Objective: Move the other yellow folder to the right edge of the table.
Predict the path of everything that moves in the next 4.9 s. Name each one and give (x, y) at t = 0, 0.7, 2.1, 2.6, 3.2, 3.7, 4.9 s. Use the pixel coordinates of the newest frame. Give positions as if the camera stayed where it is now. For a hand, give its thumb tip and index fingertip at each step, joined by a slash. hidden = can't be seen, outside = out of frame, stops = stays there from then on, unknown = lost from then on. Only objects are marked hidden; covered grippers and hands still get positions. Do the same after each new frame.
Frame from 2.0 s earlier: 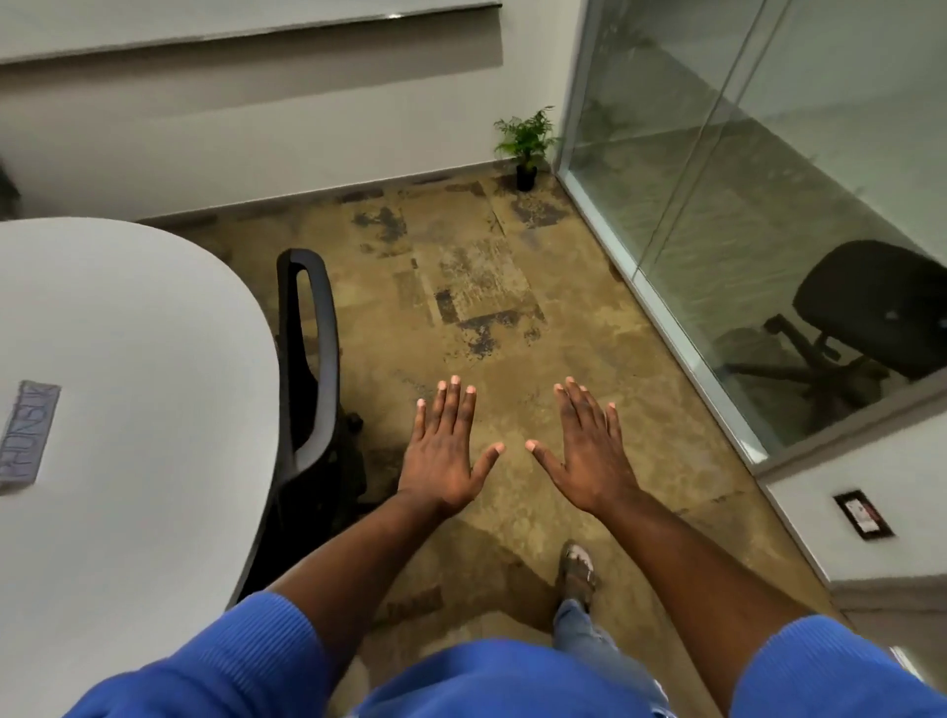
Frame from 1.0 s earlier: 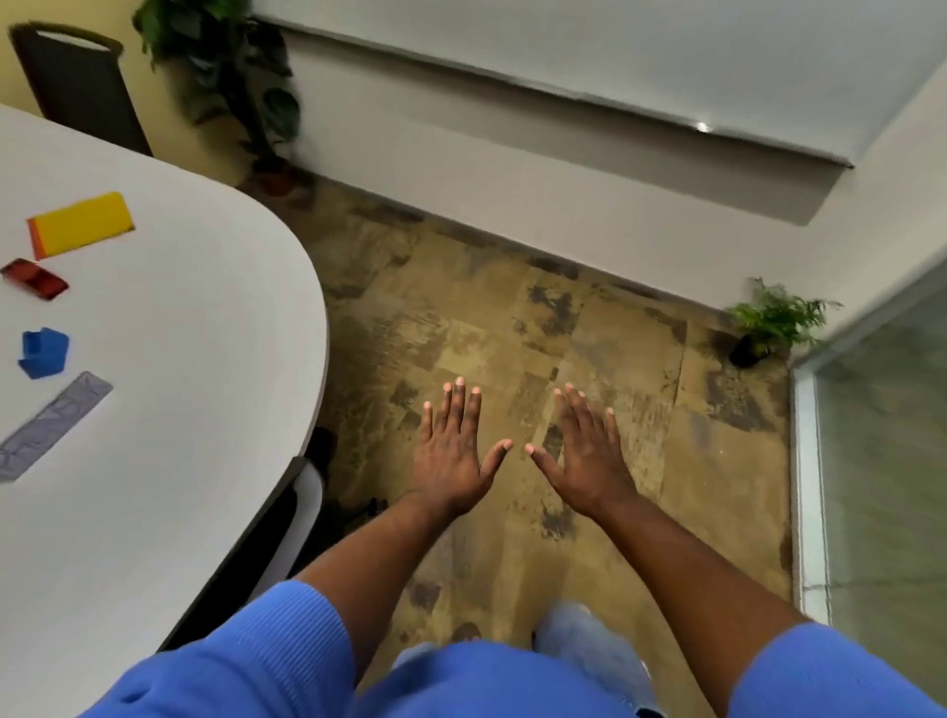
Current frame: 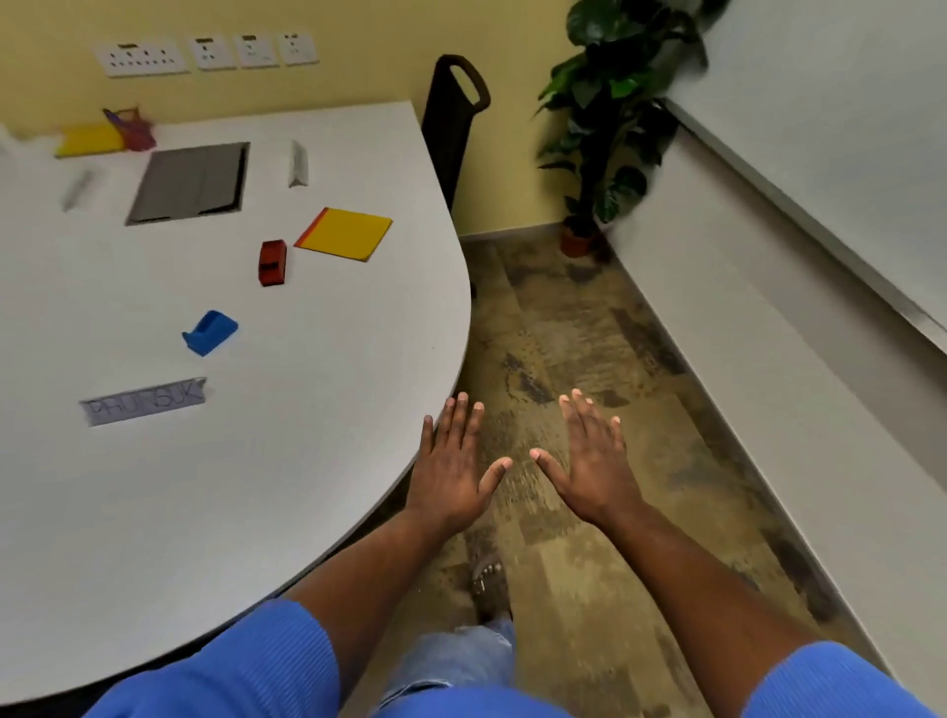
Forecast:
yellow folder with red spine: (345, 234) (345, 234) (345, 234) (344, 231) (359, 241) (380, 243) (362, 133)
left hand: (504, 451)/(472, 399) (465, 260)/(429, 240) (369, 200)/(339, 221) (358, 223)/(336, 249) (355, 246)/(352, 260) (365, 254)/(369, 261) (377, 136)/(371, 137)
right hand: (535, 443)/(566, 392) (489, 241)/(489, 211) (380, 183)/(357, 179) (374, 214)/(356, 204) (370, 211)/(359, 204) (385, 209)/(381, 212) (375, 98)/(366, 99)

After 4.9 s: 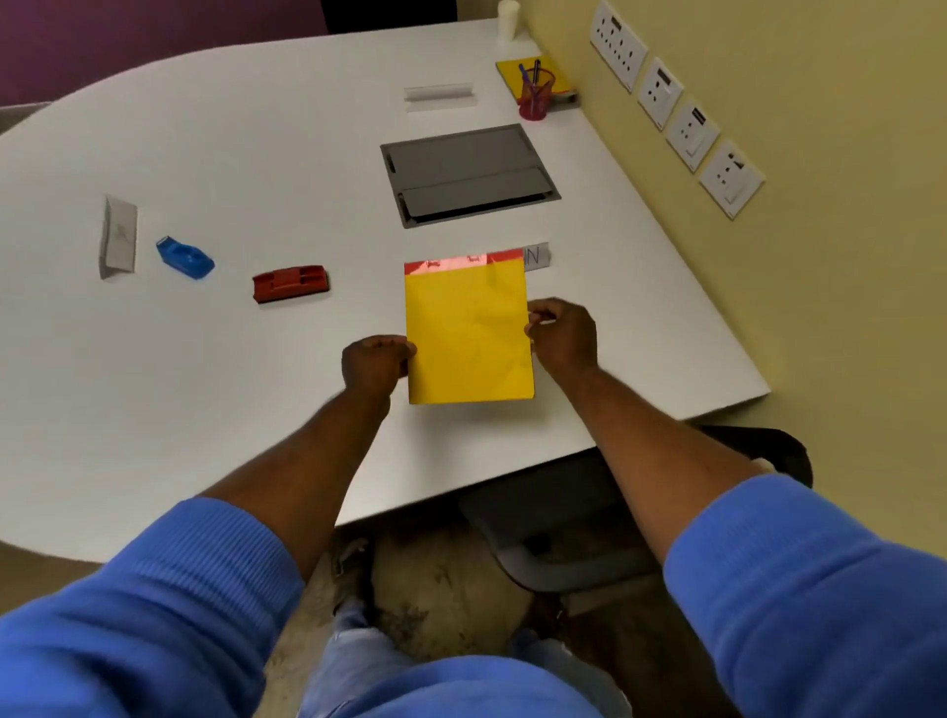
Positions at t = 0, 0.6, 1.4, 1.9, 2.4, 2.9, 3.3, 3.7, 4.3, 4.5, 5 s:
yellow folder with red spine: (468, 329) (570, 300) (605, 269) (623, 224) (605, 211) (606, 204) (601, 191) stops
left hand: (413, 355)/(410, 345) (511, 337)/(508, 326) (560, 303)/(553, 286) (596, 251)/(595, 231) (582, 234)/(572, 216) (597, 223)/(581, 204) (599, 210)/(579, 197) (601, 212)/(576, 197) (623, 263)/(593, 240) (629, 282)/(592, 254) (644, 295)/(590, 241)
right hand: (533, 329)/(526, 315) (642, 302)/(631, 280) (676, 254)/(663, 239) (675, 222)/(671, 198) (639, 212)/(642, 187) (614, 209)/(621, 194) (605, 193)/(613, 182) (614, 202)/(621, 187) (628, 254)/(639, 231) (633, 277)/(643, 251) (642, 293)/(658, 244)

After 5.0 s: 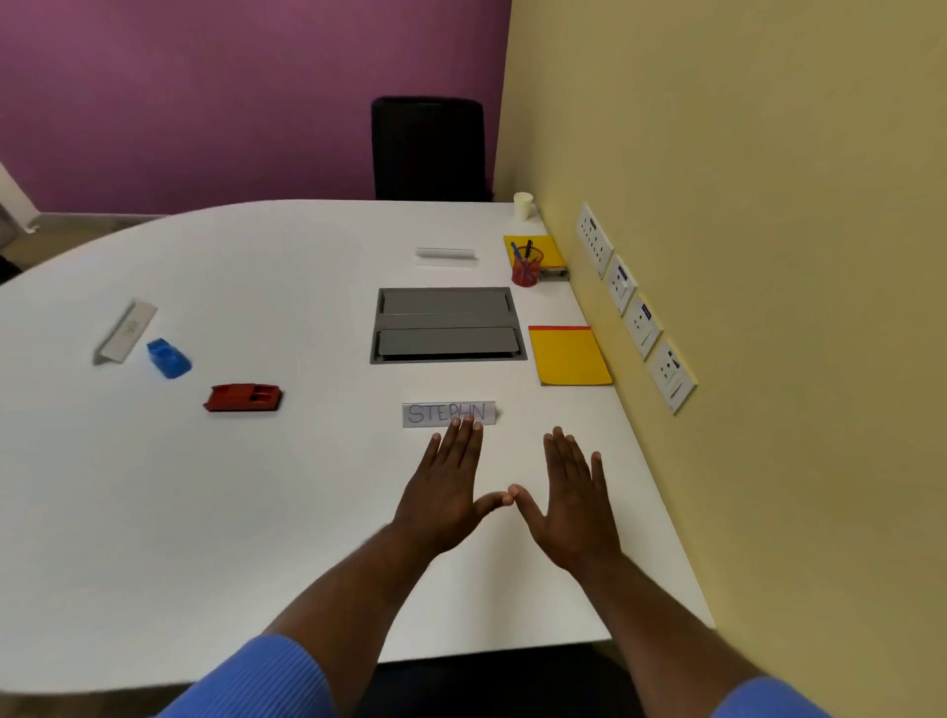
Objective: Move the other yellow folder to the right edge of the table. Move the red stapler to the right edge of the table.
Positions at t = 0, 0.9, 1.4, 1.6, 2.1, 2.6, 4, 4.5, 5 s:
red plastic stapler: (243, 397) (243, 397) (243, 397) (243, 397) (243, 397) (243, 397) (237, 406) (291, 428) (389, 429)
left hand: (512, 491)/(475, 420) (338, 519)/(295, 451) (206, 486)/(196, 421) (197, 474)/(186, 414) (174, 447)/(163, 404) (214, 412)/(204, 372) (205, 418)/(211, 389) (264, 444)/(262, 406) (360, 443)/(356, 401)
right hand: (515, 486)/(551, 435) (351, 529)/(387, 460) (216, 489)/(275, 433) (209, 479)/(268, 428) (211, 461)/(249, 414) (234, 424)/(263, 385) (249, 418)/(263, 390) (317, 451)/(332, 410) (411, 455)/(427, 412)

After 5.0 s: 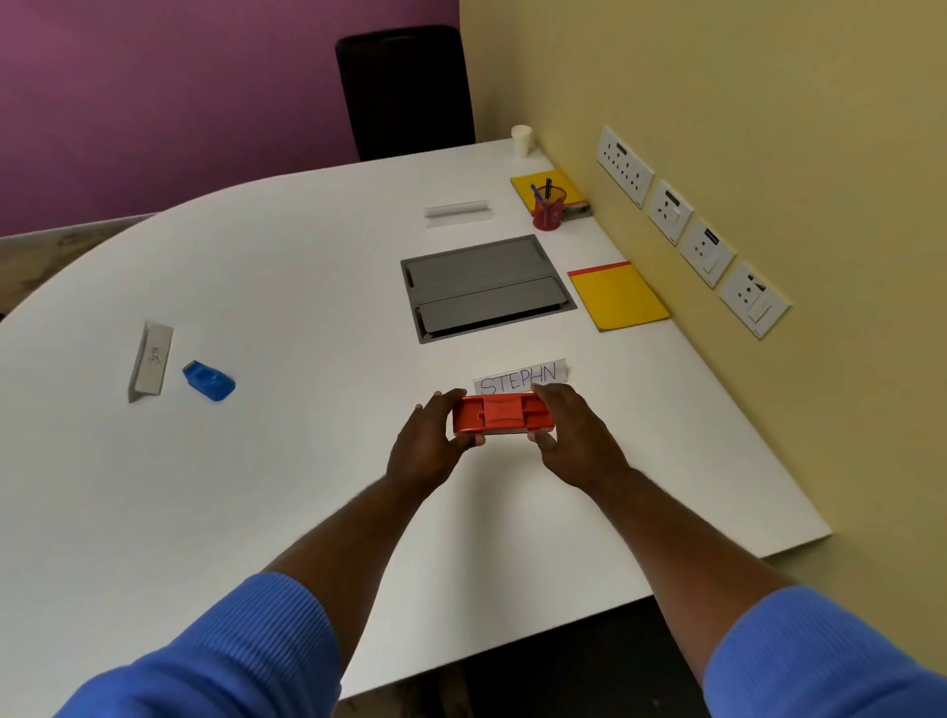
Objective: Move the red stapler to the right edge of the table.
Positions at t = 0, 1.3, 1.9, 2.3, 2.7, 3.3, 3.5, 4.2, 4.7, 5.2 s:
red plastic stapler: (503, 413) (561, 309) (574, 270) (582, 252) stops
left hand: (482, 434)/(461, 391) (533, 322)/(517, 297) (531, 323)/(517, 296) (531, 323)/(517, 296) (531, 323)/(517, 297) (531, 322)/(517, 297) (532, 323)/(517, 298) (494, 385)/(477, 348) (425, 454)/(414, 395) (338, 523)/(320, 454)
right hand: (536, 435)/(540, 388) (570, 325)/(588, 303) (566, 282)/(590, 278) (573, 260)/(601, 258) (581, 261)/(595, 256) (568, 273)/(587, 261) (562, 287)/(584, 273) (505, 377)/(540, 353) (441, 451)/(485, 419) (359, 498)/(403, 446)

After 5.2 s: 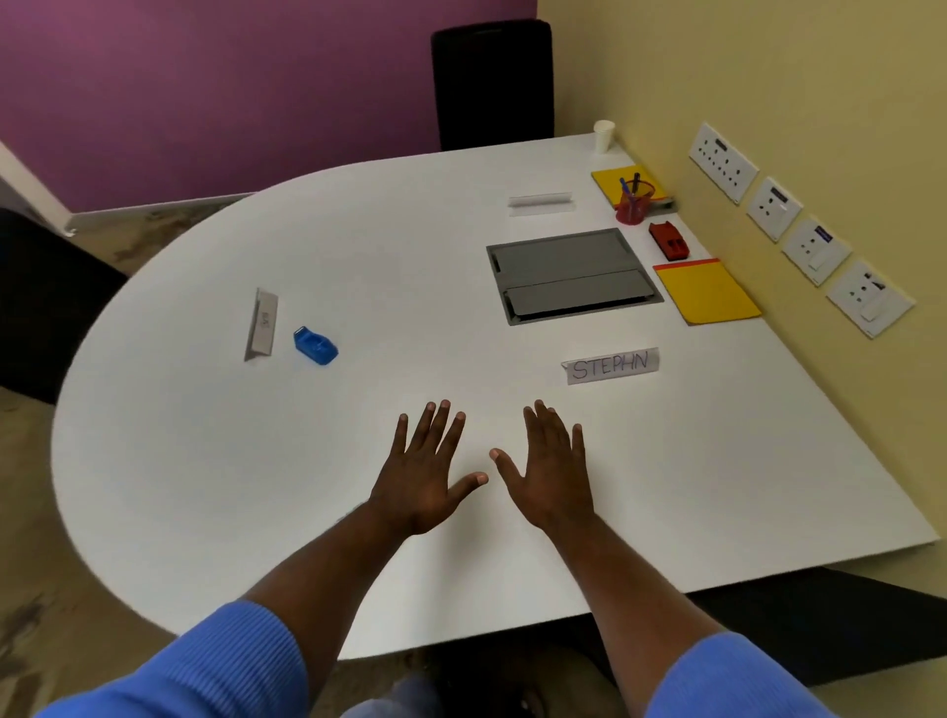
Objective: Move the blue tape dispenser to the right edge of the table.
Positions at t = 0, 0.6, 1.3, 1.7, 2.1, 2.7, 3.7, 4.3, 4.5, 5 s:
blue tape dispenser: (315, 346) (315, 346) (315, 346) (315, 346) (316, 351) (368, 379) (590, 345) (636, 305) (638, 297) (645, 280)
left hand: (480, 471)/(458, 410) (365, 415)/(350, 372) (314, 368)/(301, 349) (309, 359)/(294, 344) (307, 368)/(288, 344) (358, 387)/(360, 361) (580, 341)/(571, 307) (613, 322)/(594, 291) (622, 319)/(602, 291) (621, 318)/(603, 289)
right hand: (497, 451)/(531, 410) (380, 421)/(414, 391) (326, 370)/(359, 346) (310, 353)/(333, 328) (313, 358)/(327, 340) (367, 390)/(377, 363) (596, 357)/(616, 334) (632, 311)/(657, 303) (633, 303)/(654, 298) (638, 286)/(658, 285)

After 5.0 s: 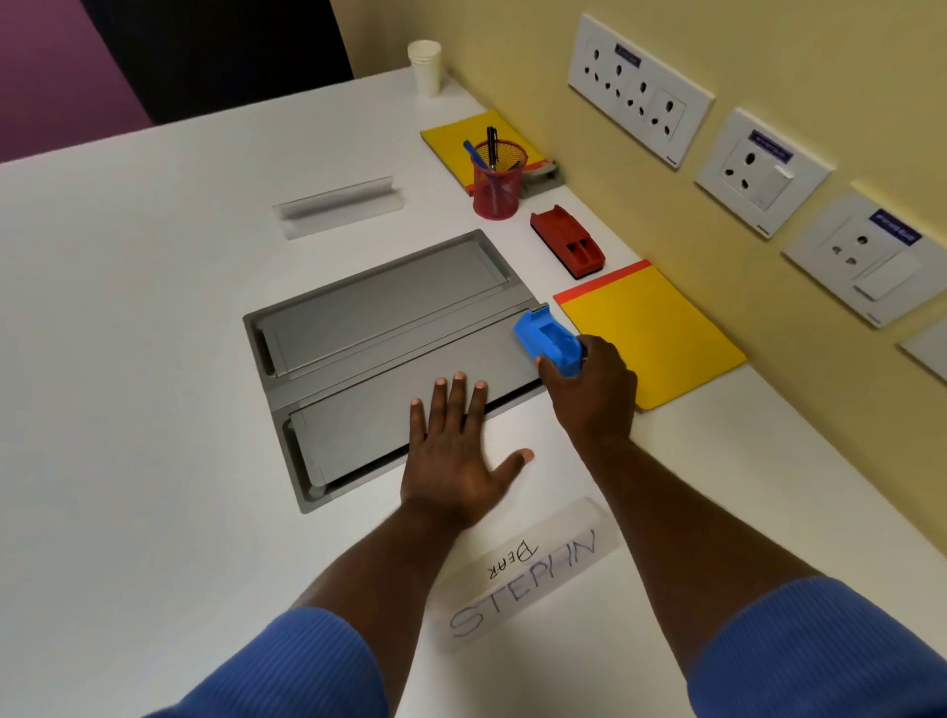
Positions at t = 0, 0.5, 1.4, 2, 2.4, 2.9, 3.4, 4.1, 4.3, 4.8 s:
blue tape dispenser: (549, 340) (546, 272) (542, 262) stops
left hand: (523, 447)/(477, 380) (523, 446)/(478, 379) (524, 444)/(477, 376) (522, 444)/(478, 377) (522, 445)/(478, 379) (525, 449)/(470, 379) outside/(490, 558) unknown
right hand: (539, 357)/(574, 346) (534, 286)/(571, 274) (539, 280)/(574, 267) (553, 308)/(576, 276) (551, 314)/(575, 283) (563, 393)/(598, 350) (643, 671)/(697, 554) outside unknown

